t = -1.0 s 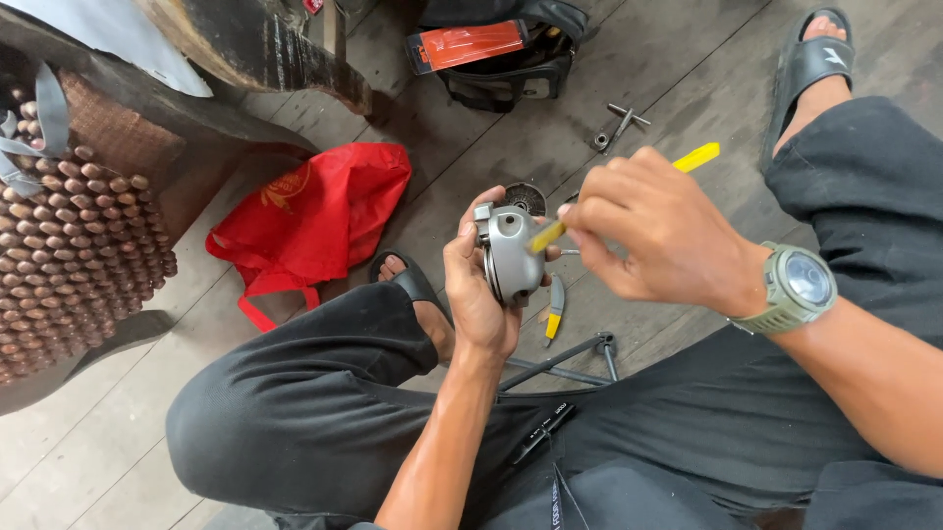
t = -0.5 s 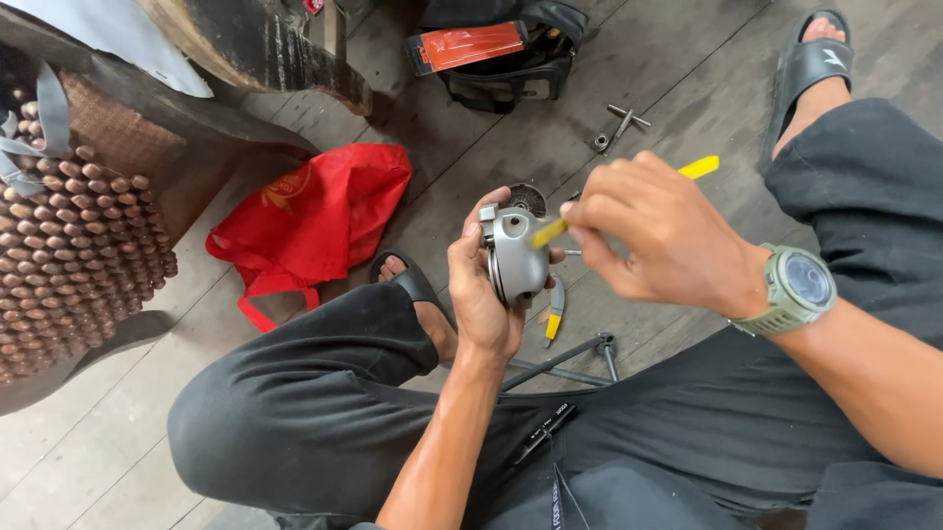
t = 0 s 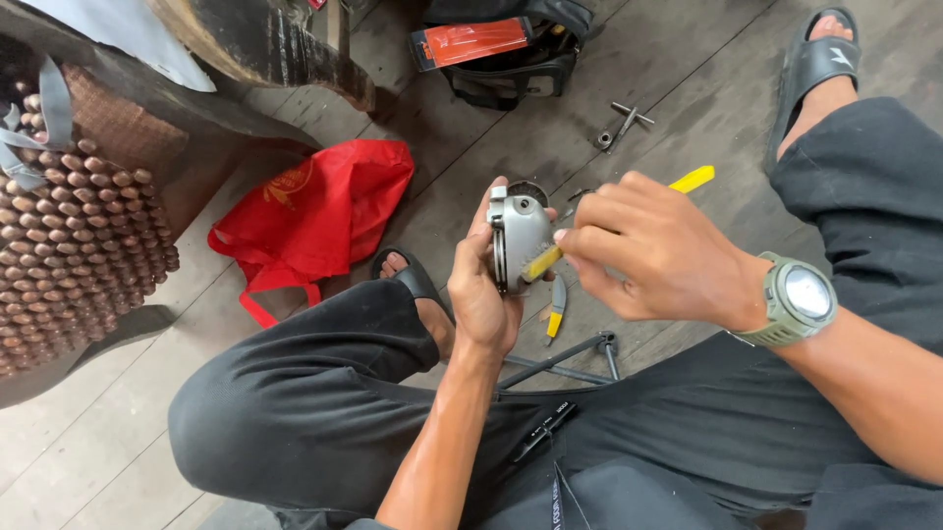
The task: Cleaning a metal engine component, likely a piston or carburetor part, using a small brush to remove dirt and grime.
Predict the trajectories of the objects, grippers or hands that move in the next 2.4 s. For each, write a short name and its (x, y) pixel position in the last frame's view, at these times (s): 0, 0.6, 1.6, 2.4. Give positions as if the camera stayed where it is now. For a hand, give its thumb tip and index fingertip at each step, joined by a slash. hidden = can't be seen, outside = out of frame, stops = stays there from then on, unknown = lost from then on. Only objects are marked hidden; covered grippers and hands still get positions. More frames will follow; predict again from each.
small yellow brush: (619, 222) (632, 206) stops
right hand: (572, 247)/(575, 254) (579, 225)/(579, 227) stops

